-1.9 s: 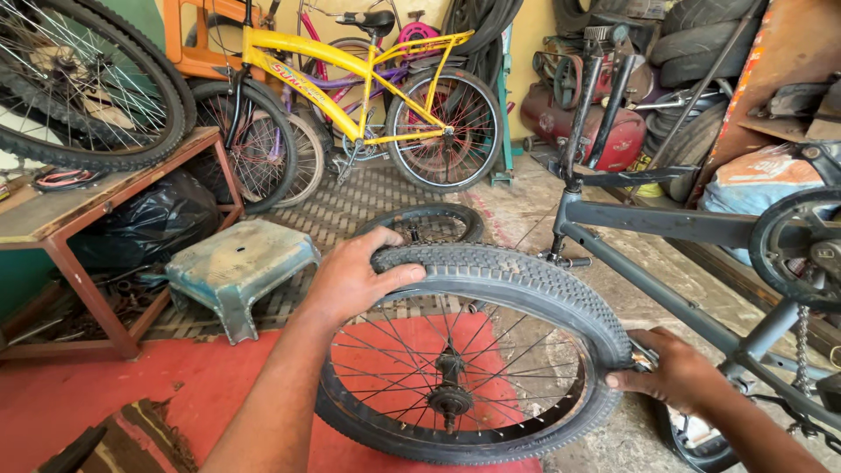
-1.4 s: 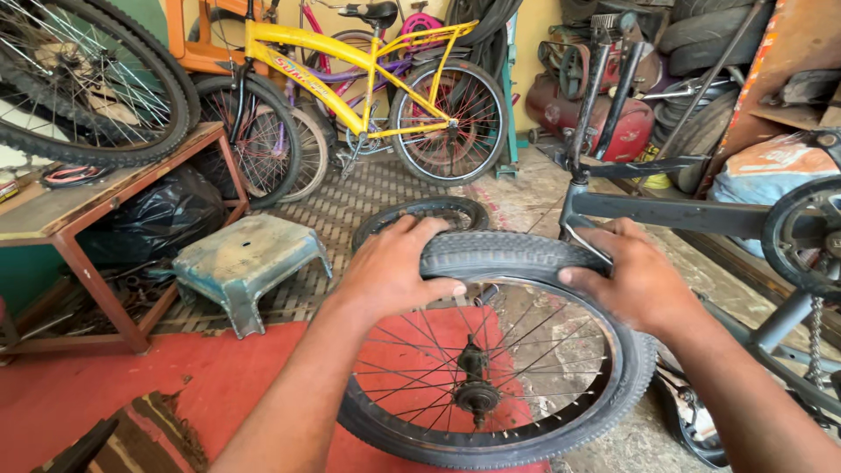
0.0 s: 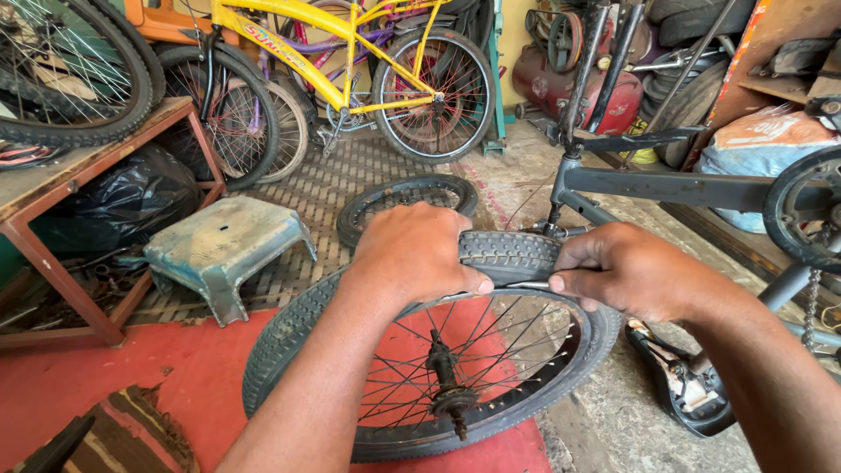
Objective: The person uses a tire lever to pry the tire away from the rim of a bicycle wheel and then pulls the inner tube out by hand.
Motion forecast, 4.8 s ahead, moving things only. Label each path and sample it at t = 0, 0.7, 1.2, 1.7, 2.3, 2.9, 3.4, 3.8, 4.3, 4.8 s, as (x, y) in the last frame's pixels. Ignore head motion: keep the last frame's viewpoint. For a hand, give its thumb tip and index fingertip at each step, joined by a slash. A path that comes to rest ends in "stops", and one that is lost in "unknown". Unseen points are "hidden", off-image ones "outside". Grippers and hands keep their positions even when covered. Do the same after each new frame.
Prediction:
bicycle wheel with knobby gray tire: (438, 352) (435, 350) (444, 356) (435, 348) (429, 342) (435, 347) (411, 345) (465, 326) (484, 335) (472, 333)
metal tire lever: (541, 285) (544, 275) (550, 280) (521, 273) (488, 286) (501, 288) (606, 258) (581, 299) (550, 279) (530, 261)
left hand: (482, 293)/(457, 248) (474, 283)/(451, 222) (493, 293)/(466, 238) (491, 274)/(452, 228) (483, 276)/(427, 225) (451, 243)/(423, 224) (476, 263)/(425, 198) (492, 250)/(447, 202) (502, 266)/(484, 199) (492, 260)/(474, 200)
right hand: (547, 287)/(566, 293) (551, 285)/(547, 276) (570, 275)/(566, 268) (544, 275)/(539, 270) (491, 289)/(481, 291) (528, 308)/(517, 312) (619, 275)/(615, 285) (598, 318)/(588, 312) (563, 305)/(561, 292) (549, 277)/(548, 260)

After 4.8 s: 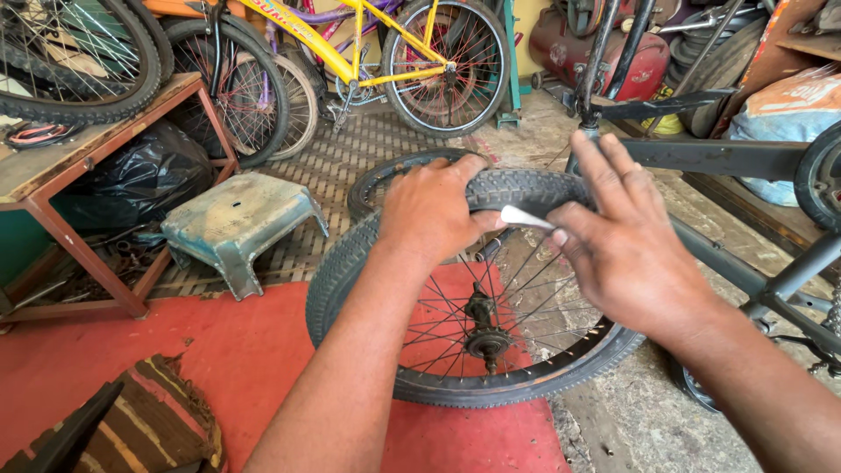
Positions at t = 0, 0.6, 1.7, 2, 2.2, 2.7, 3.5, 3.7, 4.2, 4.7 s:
bicycle wheel with knobby gray tire: (478, 300) (472, 297) (475, 309) (473, 307) (482, 310) (465, 304) (403, 303) (413, 314) (418, 323) (408, 316)
metal tire lever: (539, 223) (528, 222) (557, 243) (568, 233) (573, 243) (508, 250) (562, 220) (549, 229) (537, 247) (491, 258)
left hand: (499, 225)/(482, 162) (496, 225)/(470, 165) (506, 235)/(473, 189) (512, 235)/(468, 208) (531, 241)/(482, 212) (527, 215)/(460, 190) (447, 226)/(412, 161) (461, 237)/(436, 178) (481, 256)/(456, 210) (488, 227)/(452, 172)
right hand: (558, 239)/(558, 222) (545, 246)/(543, 230) (575, 245)/(575, 246) (608, 241)/(583, 233) (597, 243)/(580, 241) (511, 265)/(510, 266) (584, 238)/(577, 220) (563, 242)/(562, 226) (553, 252)/(552, 238) (506, 268)/(487, 257)

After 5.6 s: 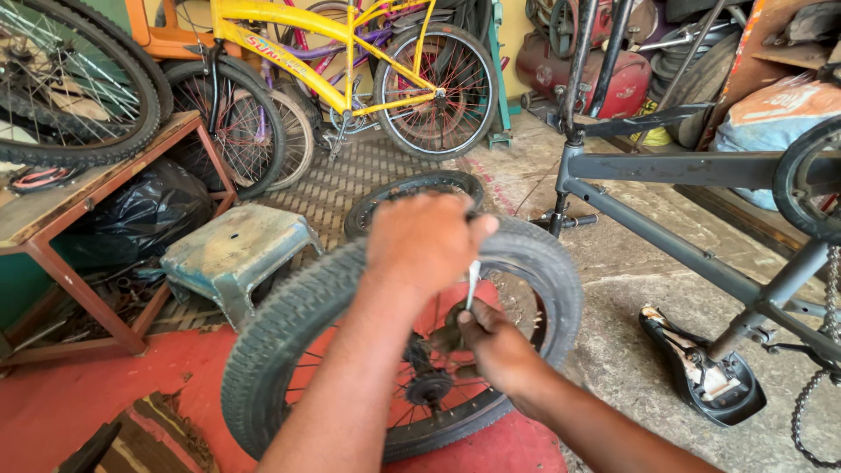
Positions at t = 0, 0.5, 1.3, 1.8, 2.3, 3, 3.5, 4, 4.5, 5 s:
bicycle wheel with knobby gray tire: (410, 347) (449, 339) (412, 359) (404, 360) (412, 353) (418, 346) (410, 353) (452, 335) (427, 340) (422, 349)
metal tire lever: (470, 292) (492, 269) (500, 268) (495, 267) (505, 261) (489, 287) (617, 221) (631, 198) (537, 267) (539, 271)
left hand: (499, 228)/(466, 204) (477, 240)/(457, 191) (408, 286)/(392, 210) (416, 287)/(398, 230) (444, 279)/(417, 221) (464, 268)/(429, 203) (467, 267)/(429, 214) (420, 269)/(399, 203) (478, 275)/(455, 211) (471, 274)/(452, 221)
right hand: (466, 310)/(452, 321) (505, 301)/(499, 295) (517, 275)/(518, 263) (515, 270)/(519, 257) (519, 263)/(525, 256) (498, 312)/(489, 309) (618, 251)/(615, 259) (629, 232)/(616, 233) (558, 295)/(546, 277) (571, 284)/(554, 267)

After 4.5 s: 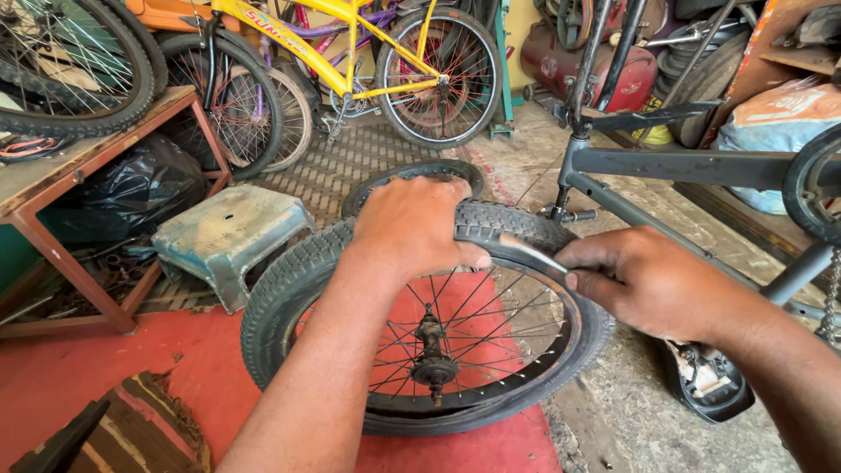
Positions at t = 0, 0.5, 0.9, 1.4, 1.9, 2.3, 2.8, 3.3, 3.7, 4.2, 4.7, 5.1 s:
bicycle wheel with knobby gray tire: (430, 328) (424, 337) (418, 337) (420, 331) (428, 332) (440, 322) (437, 330) (458, 317) (451, 330) (448, 331) (446, 326) (456, 326)
metal tire lever: (545, 259) (547, 263) (531, 266) (495, 277) (500, 277) (512, 280) (461, 349) (574, 269) (559, 257) (556, 260) (502, 281) (534, 266)
left hand: (485, 265)/(464, 197) (478, 263)/(460, 208) (477, 258)/(454, 210) (465, 265)/(457, 184) (483, 226)/(484, 204) (515, 268)/(482, 191) (530, 255)/(485, 196) (428, 259)/(405, 190) (495, 272)/(476, 218) (501, 273)/(476, 221) (472, 257)/(462, 195) (519, 269)/(476, 187)
right hand: (566, 288)/(553, 269) (578, 278)/(562, 260) (548, 272)/(545, 268) (509, 294)/(490, 287) (491, 296)/(482, 294) (511, 295)/(507, 292) (471, 373)/(459, 368) (583, 295)/(567, 272) (581, 268)/(571, 250) (583, 267)/(574, 257) (490, 295)/(479, 301) (542, 285)/(536, 281)

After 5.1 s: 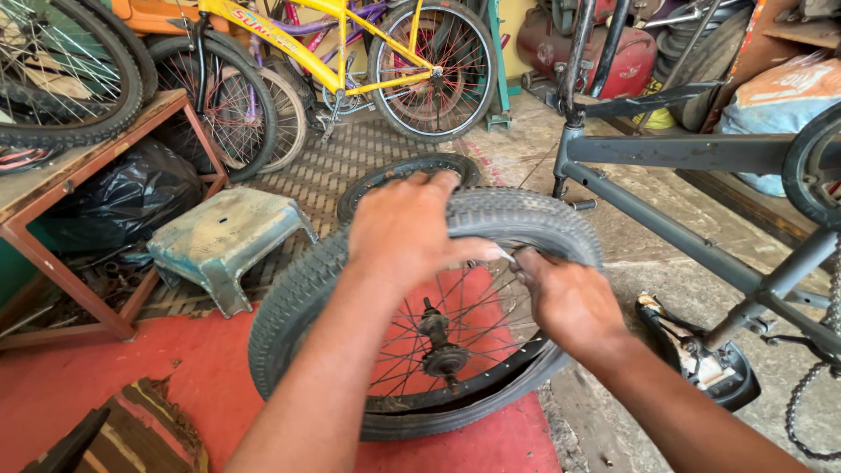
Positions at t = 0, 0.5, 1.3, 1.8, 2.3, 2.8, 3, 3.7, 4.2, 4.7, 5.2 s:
bicycle wheel with knobby gray tire: (431, 323) (396, 330) (393, 342) (383, 339) (381, 333) (394, 337) (378, 333) (384, 333) (389, 325) (426, 303) (480, 302)
metal tire lever: (510, 259) (557, 281) (508, 266) (497, 262) (480, 261) (407, 350) (436, 424) (522, 455) stops
left hand: (493, 262)/(448, 179) (432, 260)/(396, 173) (431, 279)/(425, 207) (442, 266)/(435, 219) (443, 258)/(426, 216) (462, 282)/(460, 212) (430, 263)/(430, 198) (427, 263)/(425, 190) (423, 248)/(404, 173) (373, 238)/(363, 184) (517, 229)/(487, 173)
right hand: (525, 278)/(520, 274) (570, 300)/(558, 282) (529, 276)/(521, 258) (531, 269)/(522, 256) (528, 278)/(509, 259) (417, 370)/(406, 370) (466, 430)/(458, 428) (501, 283)/(521, 202) (508, 273)/(530, 209) (458, 332)/(463, 301) (490, 258)/(463, 258)

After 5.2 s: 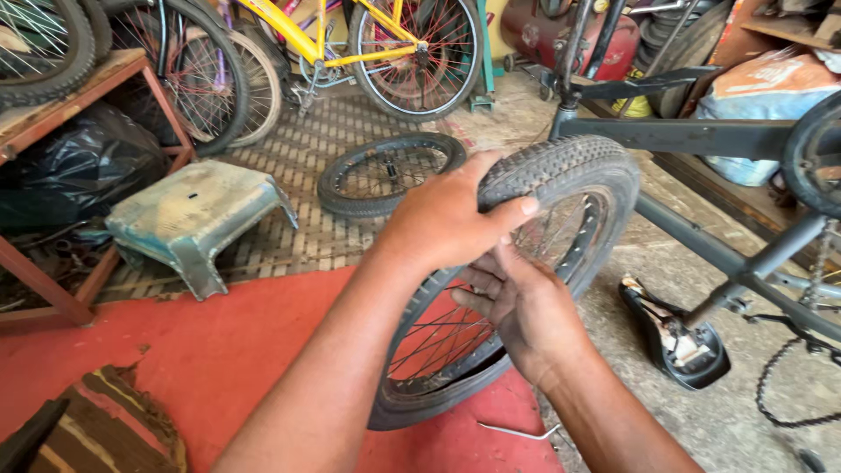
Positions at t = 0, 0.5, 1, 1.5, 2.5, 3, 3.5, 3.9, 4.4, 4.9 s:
bicycle wheel with knobby gray tire: (489, 282) (488, 297) (505, 292) (515, 291) (475, 282) (479, 297) (459, 281) (440, 301) (414, 303) (488, 309)
black inner tube: hidden hidden hidden hidden (499, 287) (454, 294) (495, 308) (459, 345) (460, 336) (448, 324)
left hand: (531, 207)/(495, 150) (479, 188)/(498, 230) (482, 204)/(514, 245) (509, 219)/(517, 232) (433, 227)/(438, 225) (513, 231)/(457, 162) (450, 188)/(424, 152) (389, 244)/(382, 194) (485, 241)/(470, 148) (451, 224)/(430, 147)
right hand: (501, 238)/(469, 239) (514, 239)/(490, 231) (564, 215)/(536, 217) (607, 209)/(535, 213) (507, 314)/(506, 293) (478, 294)/(467, 280) (515, 302)/(522, 306) (527, 285)/(509, 284) (519, 218)/(507, 216) (457, 234)/(462, 240)

